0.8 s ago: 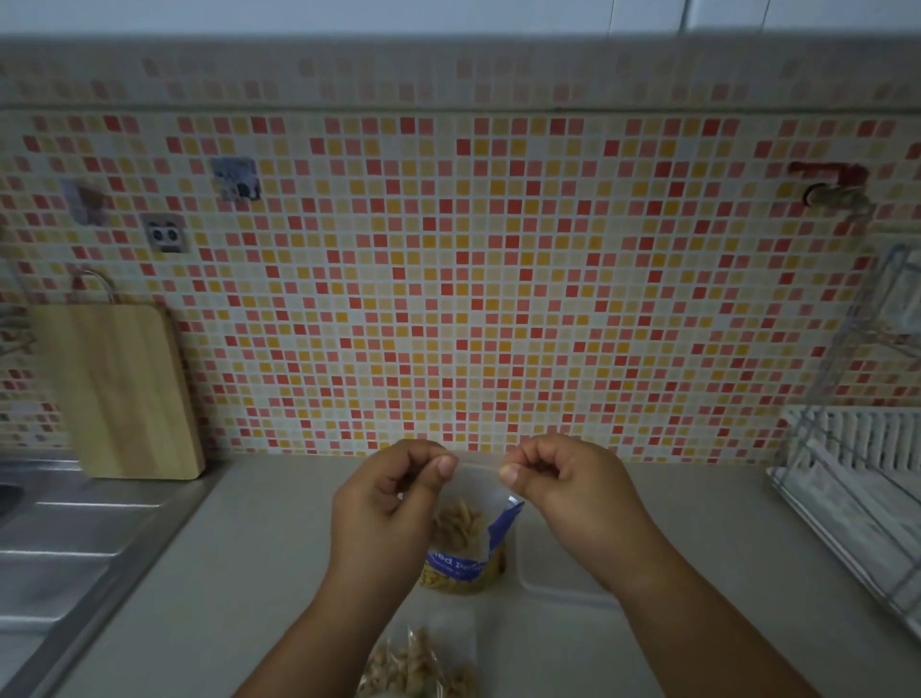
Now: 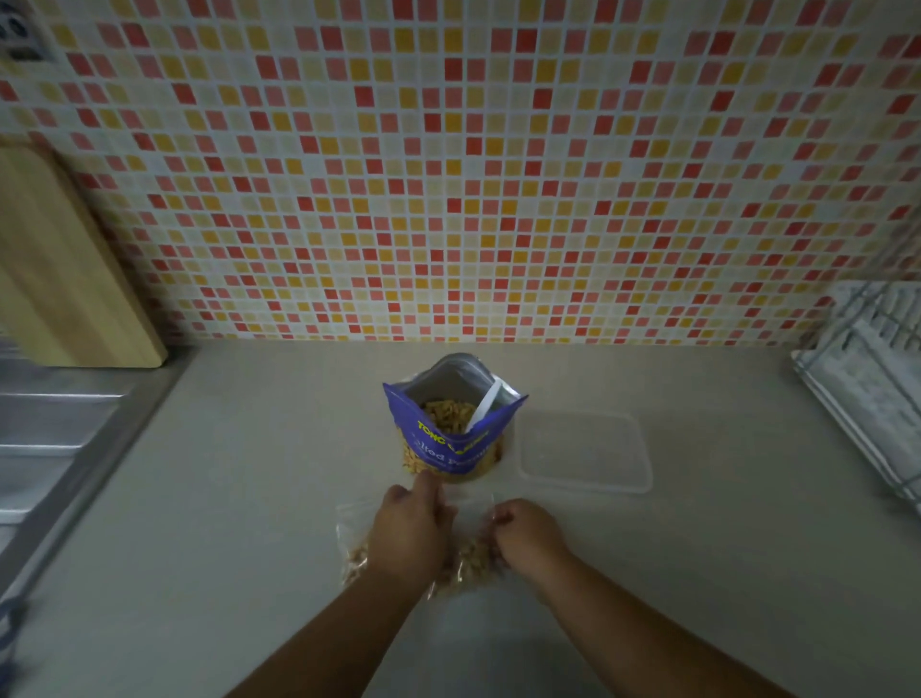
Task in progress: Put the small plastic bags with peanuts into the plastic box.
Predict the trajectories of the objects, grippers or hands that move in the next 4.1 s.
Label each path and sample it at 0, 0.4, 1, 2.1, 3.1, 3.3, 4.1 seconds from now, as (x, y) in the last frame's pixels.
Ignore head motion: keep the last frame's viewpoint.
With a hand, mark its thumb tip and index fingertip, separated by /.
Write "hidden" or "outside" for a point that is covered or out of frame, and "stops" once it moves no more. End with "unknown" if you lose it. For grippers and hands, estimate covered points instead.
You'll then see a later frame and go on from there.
small clear bag of peanuts: (463, 558) (469, 558) hidden hidden (462, 563) (463, 566) (580, 555)
small clear bags of peanuts: (355, 551) (355, 551) (355, 551) (355, 551) (396, 551) (399, 552) (524, 547)
clear plastic box: (581, 453) (581, 453) (569, 465) (593, 583) (584, 594) stops
clear plastic lid: (581, 448) (581, 448) (570, 458) (579, 454) (592, 474) stops
left hand: (448, 506)/(433, 494) (460, 515)/(444, 508) (546, 539)/(513, 444) (563, 655)/(509, 513) (408, 497)/(375, 488) (413, 513)/(404, 509) (523, 496)/(518, 499)
right hand: (494, 530)/(481, 536) (488, 529)/(496, 500) (579, 515)/(546, 422) (576, 509)/(565, 424) (451, 519)/(456, 490) (438, 526)/(433, 483) (557, 505)/(581, 521)

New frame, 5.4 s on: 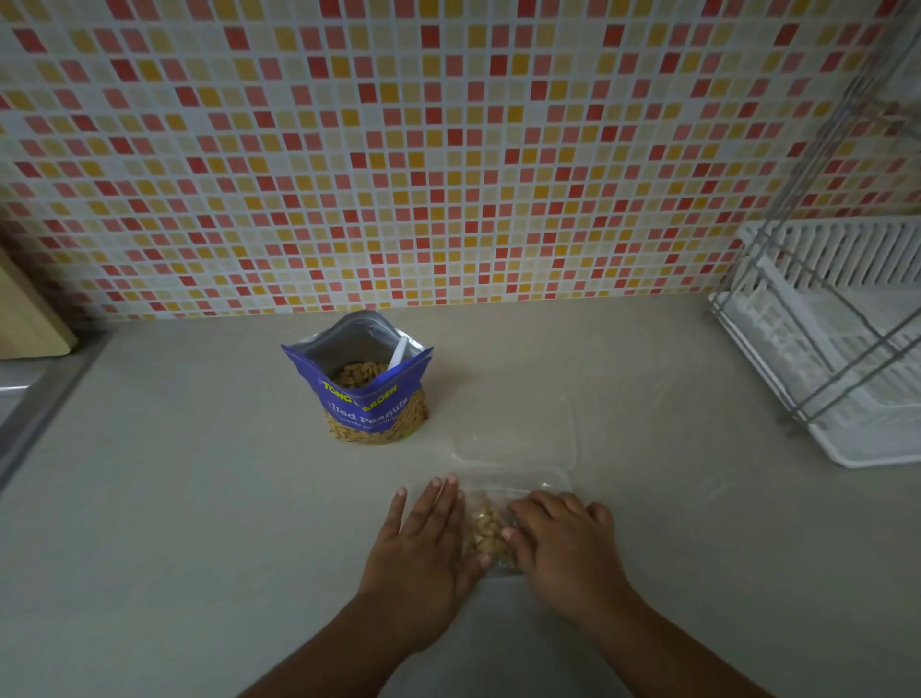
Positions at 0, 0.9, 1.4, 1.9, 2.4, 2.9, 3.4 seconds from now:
clear plastic box: (501, 535) (508, 526) (507, 535) (504, 534) (503, 533) (489, 527) (489, 434)
clear plastic lid: (514, 433) (476, 418) (505, 522) (504, 520) (503, 521) (488, 513) (489, 421)
left hand: (479, 548)/(448, 534) (473, 580)/(433, 459) (470, 580)/(438, 464) (471, 579)/(437, 466) (471, 579)/(437, 467) (474, 510)/(460, 451) (484, 418)/(464, 379)
right hand: (510, 539)/(516, 524) (472, 411)/(487, 377) (486, 455)/(477, 462) (489, 462)/(472, 457) (496, 473)/(465, 454) (504, 491)/(518, 492) (498, 409)/(504, 375)

